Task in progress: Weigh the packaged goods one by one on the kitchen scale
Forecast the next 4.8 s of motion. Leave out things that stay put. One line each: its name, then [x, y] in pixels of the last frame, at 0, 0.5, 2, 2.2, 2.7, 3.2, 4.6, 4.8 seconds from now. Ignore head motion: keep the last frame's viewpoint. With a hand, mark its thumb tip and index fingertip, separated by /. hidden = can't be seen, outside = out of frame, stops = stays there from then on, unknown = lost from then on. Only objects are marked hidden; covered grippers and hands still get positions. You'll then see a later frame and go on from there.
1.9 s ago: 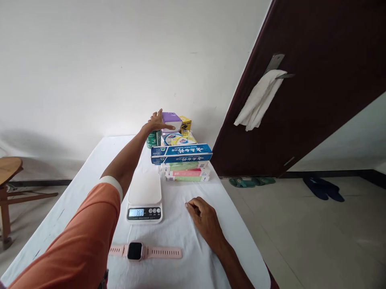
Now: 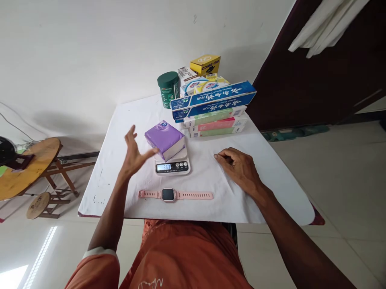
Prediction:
purple tissue pack: [165, 140] [165, 140] [129, 101] [125, 105] stops
blue toothpaste box: [213, 101] [213, 101] [213, 101] [213, 101] [214, 91] [169, 142] [128, 120] [129, 118]
left hand: [158, 149]/[135, 124] [171, 158]/[154, 123] [139, 106]/[122, 97] [172, 94]/[163, 80] [193, 110]/[186, 96] [158, 153]/[154, 141] [127, 126]/[125, 120] [125, 123]/[124, 117]

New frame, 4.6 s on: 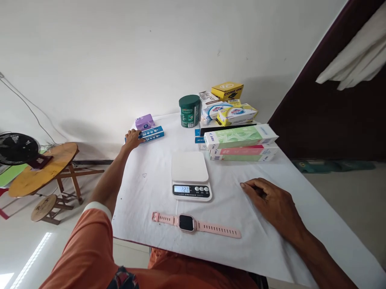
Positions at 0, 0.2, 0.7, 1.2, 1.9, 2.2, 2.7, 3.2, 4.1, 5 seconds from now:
light green toothpaste box: [239, 136] [239, 136] [239, 136] [242, 136] [188, 166] [187, 167] [191, 166] [145, 127] stops
pink toothpaste box: [242, 150] [242, 150] [242, 150] [242, 150] [242, 150] [242, 150] [242, 150] [242, 150] [242, 150] [254, 143]
left hand: [145, 140]/[143, 134] [144, 137]/[143, 131] [225, 145]/[220, 128] [227, 147]/[222, 133] [179, 175]/[179, 161] [178, 177]/[175, 153] [184, 177]/[184, 162] [143, 131]/[140, 124] [234, 155]/[230, 140] [241, 157]/[230, 144]
right hand: [243, 184]/[247, 192] [244, 184]/[248, 192] [248, 183]/[250, 192] [248, 183]/[248, 191] [235, 183]/[239, 190] [234, 195]/[244, 197] [227, 179]/[235, 189] [227, 176]/[235, 187] [228, 176]/[229, 184] [226, 177]/[227, 183]

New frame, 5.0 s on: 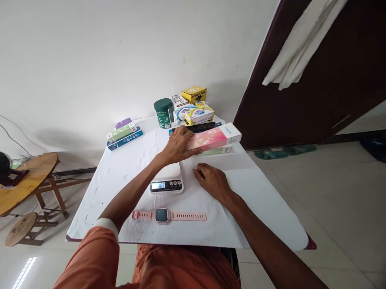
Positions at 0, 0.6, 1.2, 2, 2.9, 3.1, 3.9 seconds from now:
pink toothpaste box: [210, 139] [165, 165] [165, 165] [120, 119] [127, 118] [121, 120] [121, 120]
left hand: [202, 152]/[194, 141] [159, 174]/[156, 162] [164, 176]/[161, 159] [119, 125]/[115, 121] [130, 118]/[126, 111] [164, 128]/[163, 125] [205, 158]/[206, 143]

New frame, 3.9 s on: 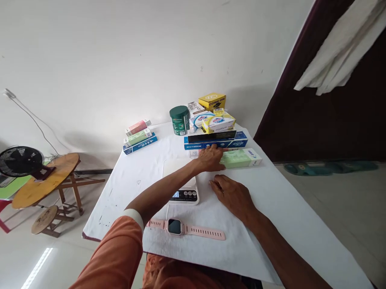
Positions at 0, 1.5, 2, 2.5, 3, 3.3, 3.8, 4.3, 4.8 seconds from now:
light green toothpaste box: [235, 159] [179, 169] [149, 145] [140, 131] stops
yellow and white soap box: [218, 123] [218, 123] [218, 123] [218, 123] [218, 123] [218, 123] [218, 123] [222, 119] [206, 136]
left hand: [223, 169]/[224, 153] [171, 172]/[169, 150] [145, 154]/[143, 144] [137, 136]/[136, 132] [137, 134]/[138, 130] [138, 134]/[137, 130] [163, 125]/[160, 116] [223, 127]/[214, 115] [209, 145]/[202, 131]

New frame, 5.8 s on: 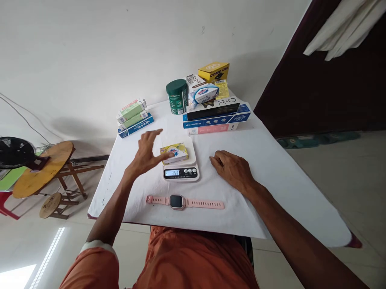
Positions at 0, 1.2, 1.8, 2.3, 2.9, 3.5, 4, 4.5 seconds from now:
yellow and white soap box: [174, 153] [130, 104] stops
blue and white soap box: [204, 94] [204, 94] [206, 91] [190, 96] [182, 151] [179, 153] [115, 111] [125, 100]
left hand: [172, 153]/[165, 130] [134, 103]/[123, 102] [206, 100]/[199, 92] [193, 104]/[185, 93] [183, 159]/[178, 144] [182, 161]/[177, 145] [119, 114]/[109, 113] [128, 100]/[121, 99]

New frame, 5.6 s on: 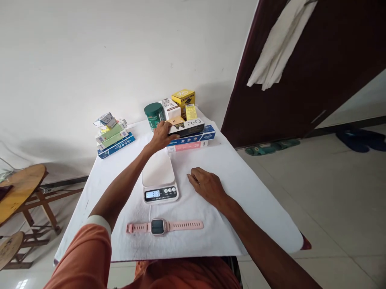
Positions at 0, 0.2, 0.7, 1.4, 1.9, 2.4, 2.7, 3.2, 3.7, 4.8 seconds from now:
black and white R&O box: [186, 128] [173, 133] [158, 168] [156, 170] [123, 160] [114, 152] [115, 151] [113, 154] stops
blue toothpaste box: [191, 138] [191, 138] [191, 138] [191, 138] [191, 138] [191, 138] [191, 138] [189, 134] [184, 135] [155, 170]
left hand: [179, 134]/[172, 129] [165, 143]/[159, 137] [151, 178]/[146, 168] [152, 178]/[147, 162] [119, 168]/[116, 161] [110, 159]/[112, 154] [116, 157]/[114, 149] [181, 142]/[174, 133] [169, 147]/[165, 137] [118, 172]/[114, 164]

